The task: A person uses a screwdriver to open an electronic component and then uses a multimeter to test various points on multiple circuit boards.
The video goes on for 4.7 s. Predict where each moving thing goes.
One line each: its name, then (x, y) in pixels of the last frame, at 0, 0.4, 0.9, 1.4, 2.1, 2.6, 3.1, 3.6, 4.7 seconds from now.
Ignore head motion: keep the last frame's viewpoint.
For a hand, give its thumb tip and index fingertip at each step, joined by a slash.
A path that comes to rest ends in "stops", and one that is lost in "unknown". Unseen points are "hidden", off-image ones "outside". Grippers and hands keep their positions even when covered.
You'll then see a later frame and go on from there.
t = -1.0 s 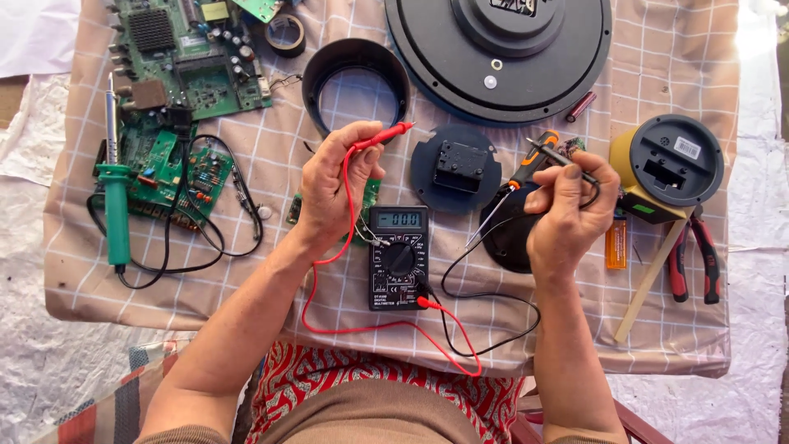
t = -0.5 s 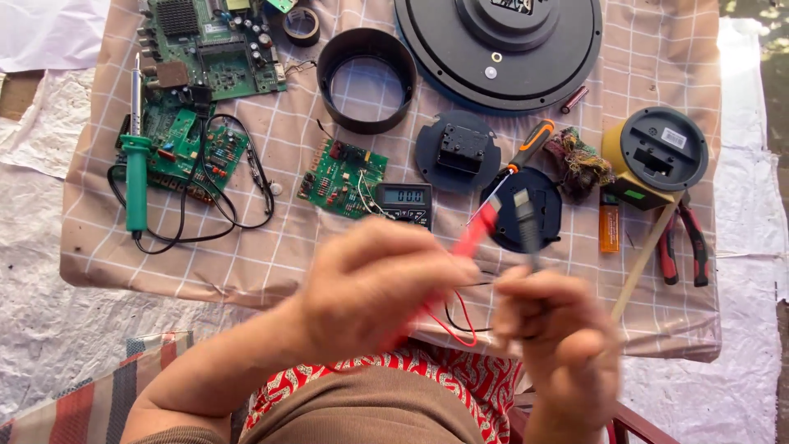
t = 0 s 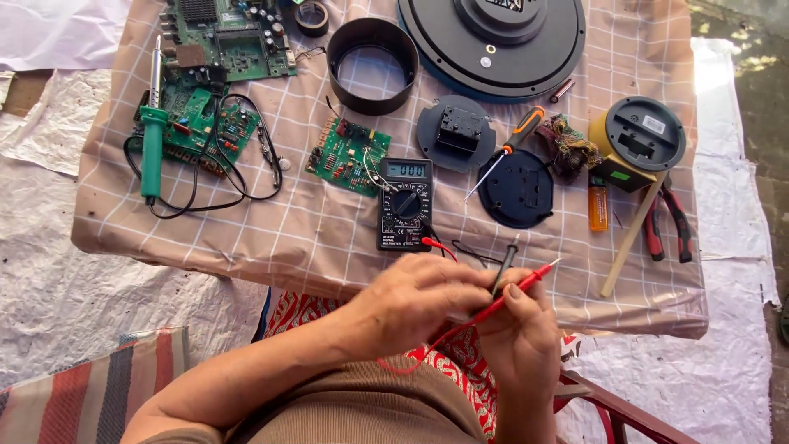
black digital multimeter: (404, 205) (404, 205) (406, 208) (417, 222) (417, 223) (406, 237) (479, 290) outside outside
red test probe with lead: (520, 286) (479, 236) (445, 229) (450, 245) (440, 248) (475, 273) (536, 314) outside hidden
black test probe with lead: (503, 270) (478, 217) (445, 205) (457, 216) (452, 218) hidden hidden hidden hidden
left hand: (457, 299)/(482, 296) (371, 226)/(371, 206) (396, 235)/(393, 223) (417, 275)/(406, 217) (420, 273)/(411, 215) (392, 279)/(396, 234) (394, 321)/(408, 270) (336, 236)/(337, 216) (356, 218)/(357, 206)
right hand: (511, 289)/(507, 284) (458, 234)/(456, 229) (418, 226)/(424, 222) (416, 240)/(427, 237) (418, 241)/(426, 234) (433, 278)/(456, 246) (481, 329)/(499, 297) outside (706, 15)/(704, 21)

